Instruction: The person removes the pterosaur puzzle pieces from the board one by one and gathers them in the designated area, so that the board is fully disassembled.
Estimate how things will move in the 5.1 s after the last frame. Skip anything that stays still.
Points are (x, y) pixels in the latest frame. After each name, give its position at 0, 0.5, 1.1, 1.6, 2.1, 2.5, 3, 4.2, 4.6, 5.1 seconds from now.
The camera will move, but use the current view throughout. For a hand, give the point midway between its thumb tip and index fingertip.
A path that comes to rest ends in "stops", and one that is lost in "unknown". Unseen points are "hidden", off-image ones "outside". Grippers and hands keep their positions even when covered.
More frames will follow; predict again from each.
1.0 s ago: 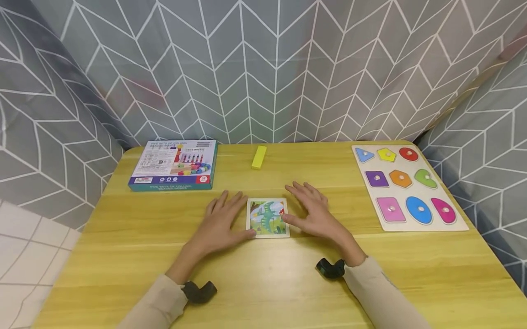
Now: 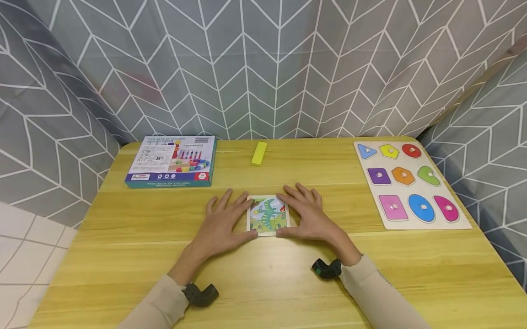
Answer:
left hand: (254, 216) (259, 226) (259, 226) (259, 226) (259, 225) (262, 230) (260, 226) stops

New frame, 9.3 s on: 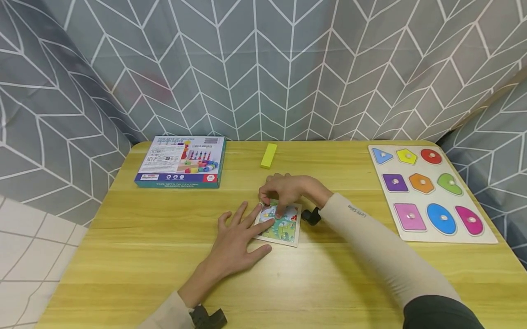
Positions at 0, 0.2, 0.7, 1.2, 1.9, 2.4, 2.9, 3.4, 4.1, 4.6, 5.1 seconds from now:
green and white corner jigsaw piece: (268, 207) (268, 208) (269, 205) (270, 204) (270, 205) (270, 205) (271, 206) (269, 206) (270, 201) (278, 198) (291, 192)
right hand: (270, 212) (266, 210) (266, 208) (267, 206) (268, 205) (268, 205) (268, 205) (266, 206) (266, 199) (275, 194) (289, 187)

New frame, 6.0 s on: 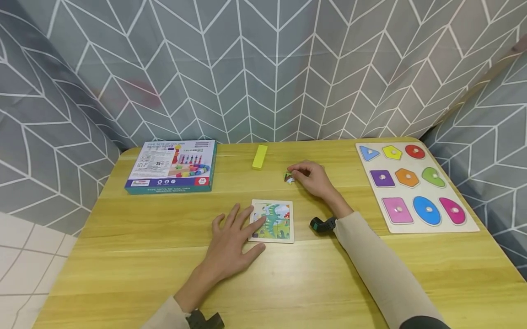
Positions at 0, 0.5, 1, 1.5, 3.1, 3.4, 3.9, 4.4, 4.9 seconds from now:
right hand: (288, 171) (285, 177) (283, 176) (283, 176) (286, 174) (285, 175) (287, 171) (285, 182) (269, 210)

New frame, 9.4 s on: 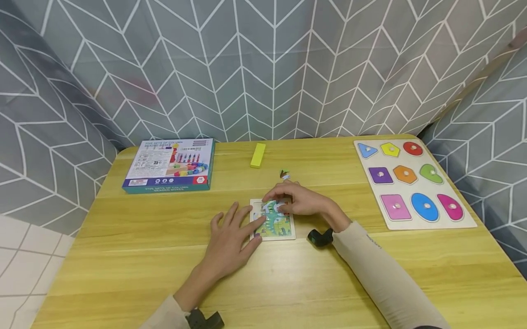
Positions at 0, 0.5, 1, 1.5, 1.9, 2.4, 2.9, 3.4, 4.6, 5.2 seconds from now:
teal and light blue jigsaw piece: (272, 206) (271, 205) (272, 201) (275, 194) (287, 182) (301, 176) stops
right hand: (268, 206) (267, 205) (269, 200) (274, 192) (287, 180) (301, 173) stops

